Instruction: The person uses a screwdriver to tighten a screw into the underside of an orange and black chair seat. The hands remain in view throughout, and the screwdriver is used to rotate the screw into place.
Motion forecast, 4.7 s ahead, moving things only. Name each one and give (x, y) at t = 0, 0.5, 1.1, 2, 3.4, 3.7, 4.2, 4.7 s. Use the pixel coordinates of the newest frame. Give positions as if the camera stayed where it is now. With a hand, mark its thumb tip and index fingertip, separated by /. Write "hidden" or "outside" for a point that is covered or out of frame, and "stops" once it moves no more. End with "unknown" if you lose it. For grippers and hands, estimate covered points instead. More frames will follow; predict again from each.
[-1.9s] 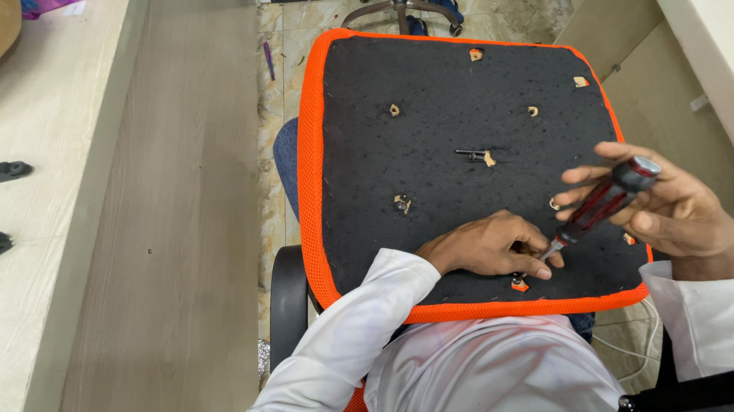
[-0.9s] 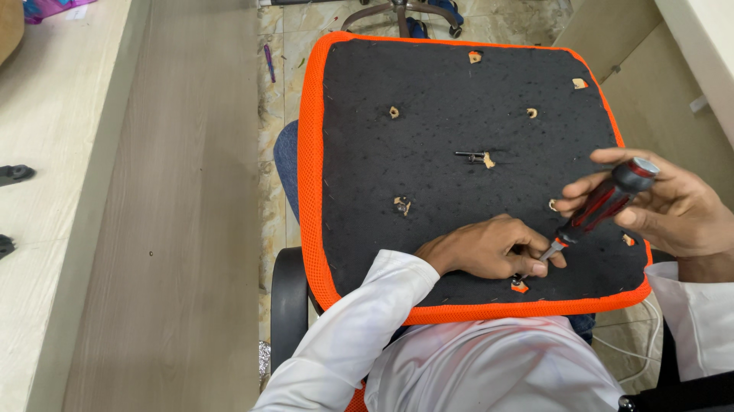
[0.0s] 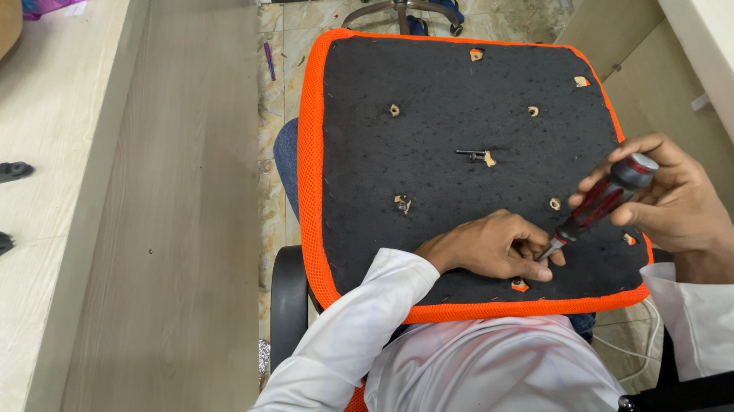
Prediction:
left hand: (545, 279)/(544, 268) (543, 274)/(513, 265) (545, 283)/(546, 264) (543, 279)/(539, 267) (543, 272)/(537, 271) (547, 280)/(551, 262) (545, 272)/(524, 274) (544, 278)/(547, 261)
right hand: (619, 214)/(617, 168) (626, 203)/(600, 154) (622, 223)/(613, 182) (616, 221)/(608, 184) (628, 204)/(603, 156) (627, 229)/(616, 175) (637, 216)/(605, 158) (621, 231)/(600, 185)

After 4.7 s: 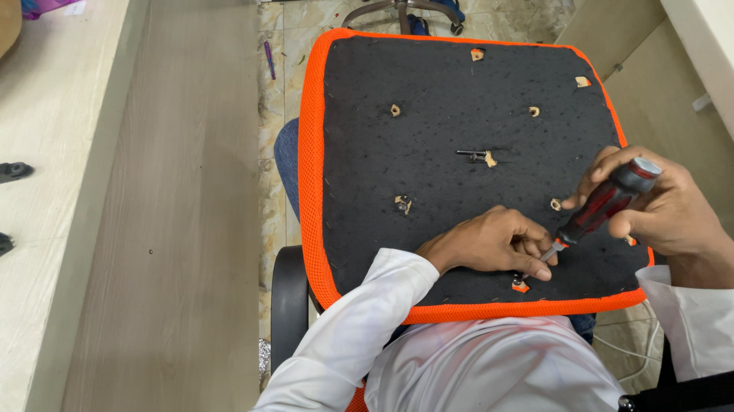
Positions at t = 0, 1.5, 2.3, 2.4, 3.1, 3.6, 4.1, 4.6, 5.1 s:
left hand: (545, 278)/(547, 262) (538, 268)/(555, 266) (552, 272)/(547, 266) (548, 271)/(552, 263) (525, 296)/(534, 273) (526, 296)/(535, 278) (526, 294)/(538, 278) (546, 283)/(549, 269) (547, 276)/(548, 263)
right hand: (621, 231)/(601, 186) (622, 203)/(584, 155) (605, 218)/(598, 181) (604, 216)/(603, 184) (593, 224)/(610, 194) (595, 226)/(609, 197) (595, 232)/(613, 204) (602, 246)/(598, 199) (633, 198)/(629, 164)

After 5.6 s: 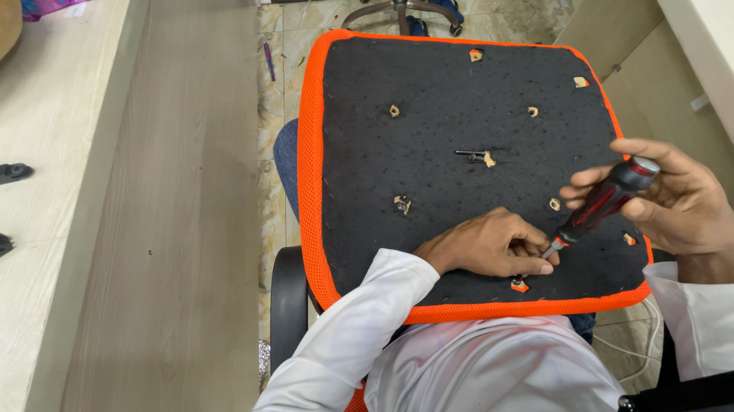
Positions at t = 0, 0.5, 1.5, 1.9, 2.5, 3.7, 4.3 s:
left hand: (551, 273)/(550, 264) (548, 273)/(547, 265) (546, 271)/(552, 261) (548, 280)/(527, 269) (544, 275)/(527, 270) (543, 277)/(511, 263) (545, 276)/(552, 266)
right hand: (632, 204)/(616, 148) (617, 205)/(603, 149) (629, 207)/(615, 139) (610, 216)/(613, 161) (641, 202)/(622, 148) (589, 213)/(603, 168) (608, 212)/(611, 156)

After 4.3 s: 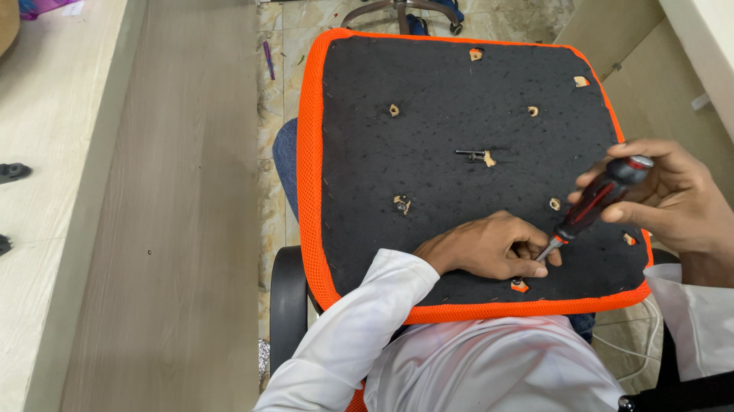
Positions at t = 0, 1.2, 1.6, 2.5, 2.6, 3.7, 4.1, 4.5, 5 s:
left hand: (546, 276)/(553, 266) (538, 271)/(549, 267) (541, 276)/(542, 263) (542, 276)/(548, 267) (545, 276)/(542, 269) (549, 274)/(547, 265) (548, 276)/(542, 265) (548, 272)/(562, 255) (558, 243)/(562, 251)
right hand: (610, 212)/(613, 156) (611, 201)/(617, 150) (623, 197)/(613, 146) (595, 225)/(608, 167) (598, 226)/(603, 160) (616, 215)/(624, 159) (610, 214)/(612, 155) (606, 218)/(623, 156) (602, 202)/(611, 150)

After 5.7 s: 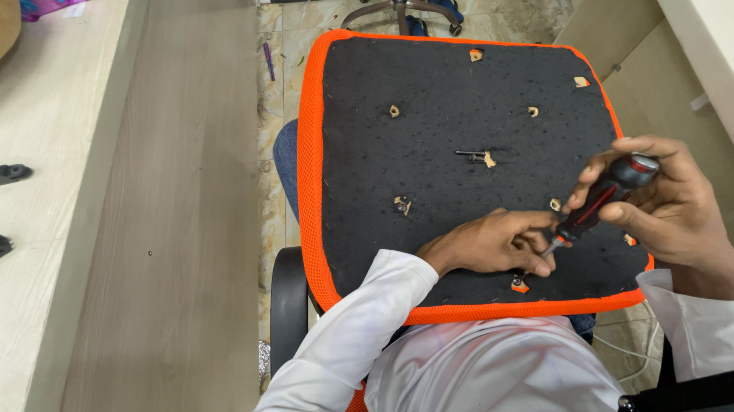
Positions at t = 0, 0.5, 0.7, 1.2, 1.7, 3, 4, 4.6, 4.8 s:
red and black screwdriver: (588, 212) (587, 220) (590, 225) (596, 226) (597, 230) (587, 213) stops
left hand: (550, 270)/(568, 241) (527, 292)/(549, 274) (527, 293)/(547, 276) (526, 291)/(541, 279) (525, 292)/(537, 279) (564, 259)/(572, 235) (558, 254)/(575, 235) (564, 251)/(581, 235) (563, 232)/(584, 227)
right hand: (604, 210)/(615, 149) (606, 223)/(610, 169) (608, 232)/(611, 178) (615, 230)/(625, 181) (616, 239)/(625, 197) (614, 200)/(610, 152) (620, 223)/(616, 171) (609, 215)/(620, 161) (627, 212)/(616, 158)

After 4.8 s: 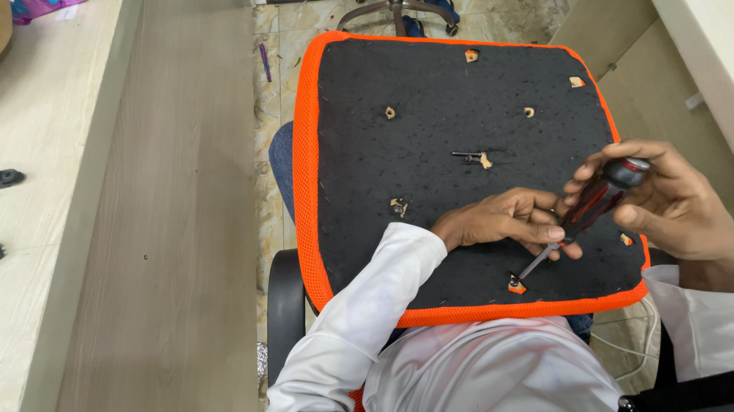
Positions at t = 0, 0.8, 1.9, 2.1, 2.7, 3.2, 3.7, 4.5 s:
left hand: (558, 232)/(579, 227) (560, 240)/(583, 238) (557, 252)/(573, 229) (555, 239)/(575, 233) (558, 247)/(578, 227) (555, 252)/(575, 227) (552, 239)/(576, 233) (558, 249)/(570, 229)
right hand: (620, 212)/(608, 159) (644, 213)/(624, 164) (608, 218)/(604, 164) (637, 211)/(621, 162) (619, 207)/(602, 153) (611, 216)/(607, 164) (639, 200)/(622, 156) (631, 202)/(622, 161)

